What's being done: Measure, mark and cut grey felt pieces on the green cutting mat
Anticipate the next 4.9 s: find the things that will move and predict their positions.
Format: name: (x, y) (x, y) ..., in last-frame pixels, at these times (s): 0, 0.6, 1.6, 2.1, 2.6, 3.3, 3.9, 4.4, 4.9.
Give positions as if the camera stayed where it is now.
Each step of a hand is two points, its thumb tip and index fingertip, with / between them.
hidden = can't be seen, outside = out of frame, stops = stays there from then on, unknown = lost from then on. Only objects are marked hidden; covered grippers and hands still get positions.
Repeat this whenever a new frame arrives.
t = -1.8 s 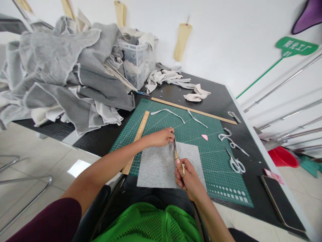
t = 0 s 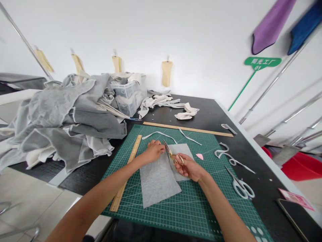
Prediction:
gold-handled scissors: (172, 155) (195, 139) (203, 145) (200, 147) stops
larger grey felt piece: (157, 179) (156, 179) (156, 179) (156, 179) (156, 177) (157, 173) (157, 168) (160, 163) (159, 164)
left hand: (164, 150)/(164, 153) (165, 154)/(163, 150) (161, 166)/(167, 166) (162, 174)/(169, 170) (172, 177)/(176, 163) (160, 167)/(165, 157) (158, 146)/(159, 145) (159, 163)/(161, 150) (157, 164)/(161, 149)
right hand: (176, 156)/(174, 158) (194, 147)/(194, 143) (209, 153)/(208, 152) (192, 151)/(190, 149) (176, 154)/(176, 150) (165, 164)/(164, 167) (162, 167)/(160, 156) (167, 162)/(167, 151) (163, 168)/(163, 154)

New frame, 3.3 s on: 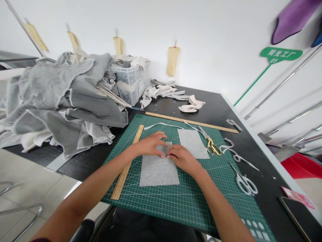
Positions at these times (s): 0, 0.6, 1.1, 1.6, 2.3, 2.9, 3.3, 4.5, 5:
larger grey felt piece: (159, 165) (160, 160) (162, 155) (161, 155) (162, 155) (162, 151) (165, 150) (167, 151) (168, 152)
left hand: (163, 158)/(168, 149) (162, 137)/(163, 136) (161, 154)/(164, 142) (160, 155)/(165, 141) (158, 155)/(164, 142) (157, 146)/(156, 143) (160, 141)/(158, 139) (159, 139)/(156, 141) (159, 141)/(156, 144)
right hand: (168, 156)/(167, 159) (165, 159)/(163, 148) (171, 154)/(170, 143) (166, 160)/(166, 146) (167, 160)/(169, 147) (173, 150)/(173, 151) (178, 144)/(177, 144) (183, 144)/(180, 146) (183, 147)/(180, 147)

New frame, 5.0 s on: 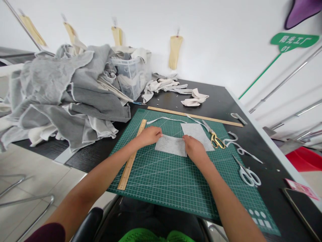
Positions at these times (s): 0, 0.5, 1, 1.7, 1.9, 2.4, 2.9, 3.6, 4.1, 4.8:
smaller grey felt piece: (198, 135) (198, 135) (198, 135) (192, 134) (194, 136) (219, 131) (266, 156) stops
left hand: (162, 135)/(159, 137) (171, 148)/(174, 146) (169, 151)/(176, 141) (168, 148)/(174, 144) (169, 145)/(173, 143) (169, 139)/(171, 139) (168, 139)/(172, 134) (166, 144)/(170, 143) (167, 137)/(172, 132) (166, 139)/(168, 138)
right hand: (186, 140)/(183, 140) (177, 143)/(174, 144) (182, 141)/(179, 139) (192, 133)/(190, 130) (200, 137)/(200, 136) (233, 129)/(231, 128) (252, 133)/(251, 128) (172, 148)/(169, 138) (183, 139)/(180, 136) (183, 141)/(181, 141)

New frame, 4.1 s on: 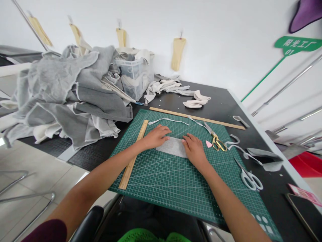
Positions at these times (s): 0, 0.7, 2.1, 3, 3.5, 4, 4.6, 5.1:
larger grey felt piece: (172, 147) (173, 147) (177, 149) (178, 142) (176, 141) (177, 144) (176, 145) (174, 150)
left hand: (169, 138)/(174, 133) (168, 140)/(170, 139) (181, 139)/(181, 144) (178, 136)/(181, 140) (177, 134)/(179, 138) (179, 139)/(181, 139) (179, 138)/(177, 139) (182, 142)/(179, 142)
right hand: (184, 141)/(182, 137) (184, 142)/(183, 142) (180, 143)/(181, 140) (186, 141)/(189, 136) (180, 146)/(183, 142) (185, 141)/(185, 143) (186, 142)/(185, 144) (180, 144)/(180, 145)

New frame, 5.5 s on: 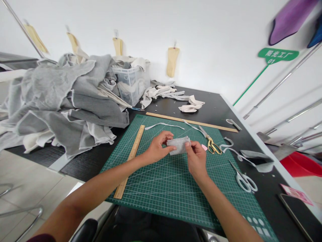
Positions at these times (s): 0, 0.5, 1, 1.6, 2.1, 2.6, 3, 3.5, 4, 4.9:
left hand: (177, 148)/(173, 137) (175, 141)/(170, 139) (169, 136)/(175, 137) (175, 143)/(174, 145) (171, 141)/(169, 139) (171, 139)/(164, 130) (169, 139)/(170, 136) (169, 139)/(168, 139) (168, 137)/(167, 138) (166, 135)/(164, 135)
right hand: (187, 143)/(186, 146) (185, 145)/(185, 144) (180, 148)/(182, 144) (182, 143)/(184, 139) (184, 143)/(185, 143) (189, 142)/(189, 143) (188, 142)/(194, 134) (187, 143)/(192, 136) (185, 143)/(189, 140) (189, 141)/(193, 139)

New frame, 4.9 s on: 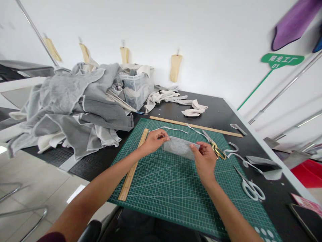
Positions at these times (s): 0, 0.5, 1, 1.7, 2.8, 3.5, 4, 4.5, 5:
larger grey felt piece: (179, 147) (177, 149) (172, 160) (171, 162) (178, 153) (175, 152) stops
left hand: (169, 138)/(167, 138) (169, 139)/(170, 136) (162, 152)/(164, 152) (176, 153)/(171, 157) (177, 150)/(175, 147) (170, 146)/(169, 147) (170, 146)/(169, 143) (169, 145)/(169, 142) (170, 141)/(172, 140)
right hand: (192, 145)/(196, 143) (190, 145)/(190, 145) (183, 152)/(180, 153) (182, 149)/(183, 147) (184, 148)/(183, 149) (187, 150)/(183, 152) (185, 150)/(183, 152) (180, 150)/(182, 151) (177, 152)/(179, 153)

